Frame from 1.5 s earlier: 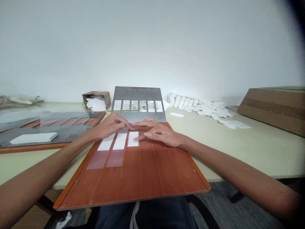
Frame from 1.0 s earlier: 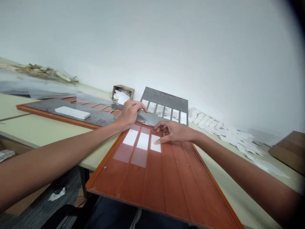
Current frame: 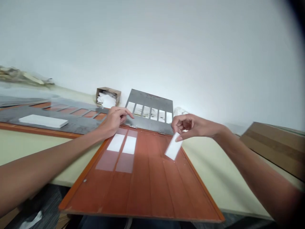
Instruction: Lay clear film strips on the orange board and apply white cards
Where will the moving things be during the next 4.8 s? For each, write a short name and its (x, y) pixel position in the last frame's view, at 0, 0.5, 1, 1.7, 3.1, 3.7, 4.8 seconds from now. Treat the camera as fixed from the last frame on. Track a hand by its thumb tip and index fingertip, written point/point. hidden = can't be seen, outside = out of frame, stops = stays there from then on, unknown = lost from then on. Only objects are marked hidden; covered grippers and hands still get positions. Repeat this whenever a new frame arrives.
orange board with hinged metal stencil: (144, 163) (144, 163) (144, 163) (144, 163) (165, 163) (172, 162) (165, 177)
white card with clear film: (174, 146) (194, 141) hidden hidden hidden hidden hidden
left hand: (127, 114)/(132, 118) (128, 111)/(132, 116) (129, 111)/(134, 116) (129, 112)/(133, 116) (137, 128)/(132, 124) (163, 219)/(168, 167) (144, 208)/(150, 187)
right hand: (179, 142)/(177, 135) (196, 132)/(195, 138) (213, 122)/(206, 129) (192, 129)/(192, 135) (181, 131)/(183, 133) (186, 135)/(178, 130) (164, 164)/(151, 165)

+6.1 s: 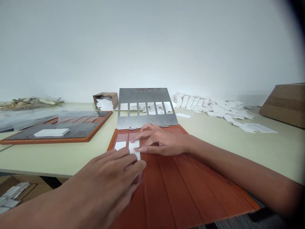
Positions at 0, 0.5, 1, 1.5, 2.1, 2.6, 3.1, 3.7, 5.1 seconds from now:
left hand: (133, 179)/(138, 183) (126, 172)/(142, 164) (127, 155)/(134, 156) (133, 157)/(138, 152) (131, 164)/(137, 152) (138, 145)/(135, 134) (139, 148)/(136, 137) (135, 150)/(141, 137) (131, 147)/(127, 162)
right hand: (142, 155)/(146, 162) (143, 154)/(146, 161) (143, 150)/(151, 161) (143, 150)/(141, 159) (143, 149)/(137, 157) (144, 140)/(136, 138) (144, 147)/(137, 141) (145, 156)/(131, 156) (144, 155)/(131, 158)

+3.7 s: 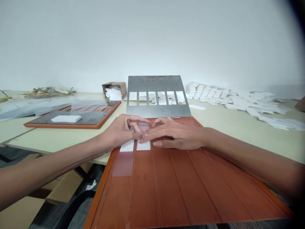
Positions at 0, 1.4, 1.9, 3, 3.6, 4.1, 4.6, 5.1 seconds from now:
left hand: (145, 139)/(151, 126) (140, 136)/(137, 150) (138, 121)/(140, 131) (141, 125)/(139, 126) (135, 134)/(139, 141) (135, 134)/(138, 141) (133, 132)/(136, 140) (134, 134)/(141, 139)
right hand: (155, 146)/(140, 145) (154, 144)/(141, 146) (154, 144)/(141, 146) (155, 151)/(143, 147) (155, 152)/(144, 149) stops

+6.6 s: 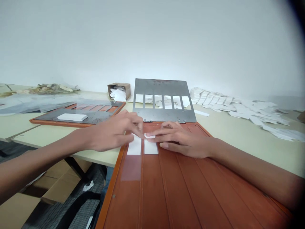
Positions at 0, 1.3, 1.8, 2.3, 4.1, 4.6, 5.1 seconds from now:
white card with clear film: (151, 144) (152, 144) (152, 144) (150, 148) (229, 115) hidden hidden
left hand: (134, 134)/(142, 143) (136, 162)/(152, 162) (137, 159)/(151, 160) (130, 149)/(146, 152) unknown
right hand: (161, 147)/(148, 143) (160, 147)/(151, 152) (160, 143)/(146, 143) (160, 141)/(147, 146) (236, 109)/(232, 111) unknown

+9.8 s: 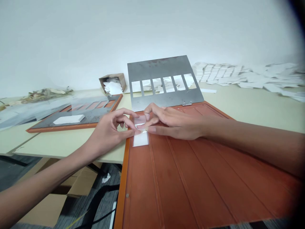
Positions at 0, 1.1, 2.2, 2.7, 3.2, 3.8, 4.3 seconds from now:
left hand: (141, 132)/(138, 121) (141, 131)/(140, 109) (141, 130)/(142, 132) (129, 132)/(139, 141) (128, 113)/(136, 120) (139, 118)/(137, 116) (139, 118)/(136, 117)
right hand: (148, 133)/(150, 125) (151, 141)/(137, 140) (152, 143)/(141, 144) (153, 143)/(141, 143) (153, 145)/(139, 142) stops

